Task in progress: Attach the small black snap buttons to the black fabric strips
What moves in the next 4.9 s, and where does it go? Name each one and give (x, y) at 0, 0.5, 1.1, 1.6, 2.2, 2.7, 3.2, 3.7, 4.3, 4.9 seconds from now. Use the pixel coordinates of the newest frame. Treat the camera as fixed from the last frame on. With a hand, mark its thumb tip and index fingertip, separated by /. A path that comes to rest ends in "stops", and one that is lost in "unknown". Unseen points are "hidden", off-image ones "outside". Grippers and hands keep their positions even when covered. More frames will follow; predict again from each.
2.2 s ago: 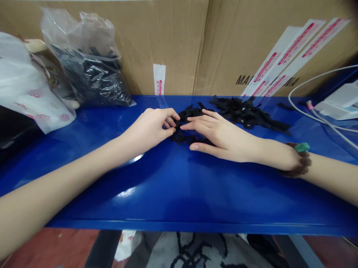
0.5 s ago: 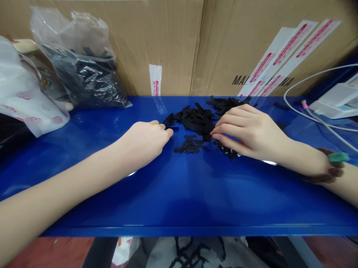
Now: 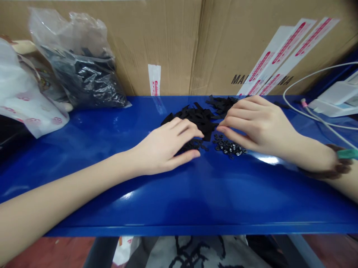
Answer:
black fabric strip: (167, 119) (167, 119) (167, 119) (167, 119) (169, 121) (175, 118) (180, 116) (180, 109) (190, 138) (198, 136)
small black snap button: hidden hidden hidden hidden hidden hidden (217, 133) (219, 132) (210, 143) (209, 140)
left hand: (199, 153)/(202, 139) (198, 152)/(196, 150) (195, 151)/(199, 145) (173, 127)/(176, 123) (179, 123)/(179, 122) (179, 117)/(175, 122) (180, 116)/(179, 123) (179, 107)/(179, 113) (198, 139)/(205, 134) (199, 144)/(207, 120)
right hand: (221, 132)/(223, 132) (234, 162)/(213, 117) (243, 154)/(220, 116) (231, 153)/(212, 119) (220, 133)/(214, 130) (220, 135)/(216, 133) (219, 135)/(218, 134) (226, 135)/(221, 135) (215, 147)/(212, 144) (212, 146)/(214, 143)

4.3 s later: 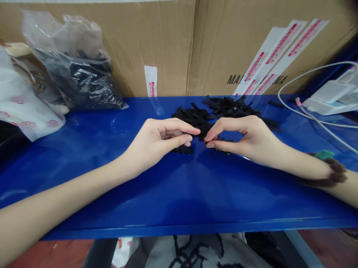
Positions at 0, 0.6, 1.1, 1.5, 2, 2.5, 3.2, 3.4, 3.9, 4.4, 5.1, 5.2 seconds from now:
black fabric strip: (183, 138) (192, 136) (197, 147) (193, 143) (190, 145) (186, 143) (184, 146) (184, 146) (184, 145) (186, 144) (202, 146) (202, 147)
small black snap button: (205, 143) (204, 140) (203, 145) (202, 149) (201, 154) (200, 156) (199, 157) hidden hidden hidden hidden hidden
left hand: (193, 139)/(200, 134) (195, 145)/(202, 120) (195, 150)/(211, 120) (193, 147)/(206, 122) (197, 150)/(196, 150) (192, 149)/(194, 148) (196, 151)/(199, 153) (196, 151)/(199, 153) (196, 149)/(200, 151) (198, 150)/(200, 150) (191, 127)/(194, 130) (186, 127)/(187, 130)
right hand: (210, 146)/(207, 143) (207, 145)/(209, 143) (206, 153)/(206, 151) (207, 157)/(209, 155) (206, 158)/(207, 158) (207, 160)/(206, 161) (205, 160)/(203, 159) (203, 160)/(202, 159) (203, 155)/(207, 156) (205, 150)/(207, 148) (210, 147)/(211, 150) (210, 147)/(210, 151)

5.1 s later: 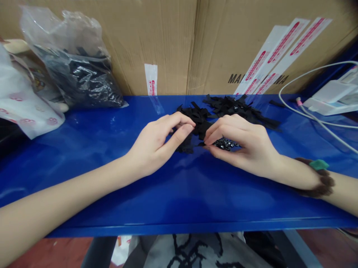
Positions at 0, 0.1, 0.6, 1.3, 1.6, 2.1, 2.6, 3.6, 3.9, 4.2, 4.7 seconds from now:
black fabric strip: (202, 144) (202, 146) (190, 160) (189, 165) (189, 165) (188, 165) stops
left hand: (191, 126)/(194, 129) (186, 125)/(187, 129) (182, 137)/(183, 134) (184, 137)/(182, 137) (190, 146)/(186, 140) (186, 140)/(185, 140) stops
right hand: (210, 146)/(211, 149) (210, 147)/(210, 150) (208, 151)/(205, 152) (207, 155)/(203, 155) (206, 155)/(202, 155) stops

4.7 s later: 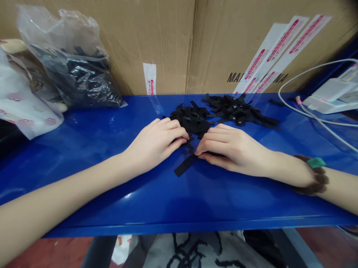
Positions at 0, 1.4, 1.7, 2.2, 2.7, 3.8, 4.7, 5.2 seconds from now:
black fabric strip: (185, 165) (185, 167) (186, 165) (187, 166) (192, 168) (190, 164) (187, 160) (186, 166)
left hand: (185, 141)/(185, 142) (190, 142)/(197, 142) (192, 146)/(192, 147) (192, 148)/(193, 150) (194, 149)/(196, 153) (193, 148)/(194, 153) (191, 148)/(195, 151) (199, 153)/(196, 152)
right hand: (203, 156)/(199, 157) (203, 157)/(198, 157) (204, 155)/(199, 155) (204, 153)/(201, 154) (204, 152)/(201, 152) (203, 150)/(201, 149) (203, 149)/(202, 150) (204, 150)/(203, 150)

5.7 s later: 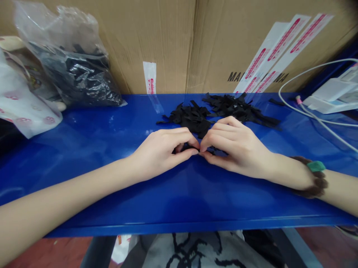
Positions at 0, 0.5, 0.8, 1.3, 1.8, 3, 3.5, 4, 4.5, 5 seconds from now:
black fabric strip: (189, 148) (200, 152) (200, 150) (199, 147) (239, 110) hidden hidden hidden hidden hidden
left hand: (195, 153)/(195, 152) (195, 150)/(195, 153) (195, 148)/(193, 151) (194, 148)/(193, 148) (176, 133)/(180, 129) (183, 133)/(179, 125) (185, 133)/(186, 124) (184, 135)/(187, 137) (184, 133)/(189, 128) (187, 133)/(189, 134)
right hand: (204, 150)/(205, 153) (200, 154)/(205, 152) (201, 153)/(204, 152) (203, 151)/(205, 151) (235, 107)/(250, 110) (222, 134)/(223, 137) (221, 132)/(229, 137) (218, 135)/(222, 138) (219, 132)/(226, 137) (214, 135)/(215, 136)

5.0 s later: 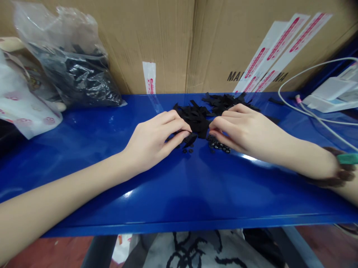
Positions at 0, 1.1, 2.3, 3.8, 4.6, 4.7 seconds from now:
black fabric strip: (190, 138) (186, 144) (189, 134) (203, 141) (201, 165) (200, 167)
small black snap button: (210, 131) (204, 136) (200, 142) hidden hidden hidden
left hand: (187, 133)/(189, 133) (184, 134)/(189, 135) (190, 142)/(199, 127) (193, 142)/(212, 110) (186, 144)/(187, 146) (184, 143)/(189, 146)
right hand: (213, 134)/(215, 135) (214, 139)/(208, 136) (208, 144)/(200, 143) (207, 134)/(212, 133) (202, 153)/(201, 151) (201, 153)/(201, 151)

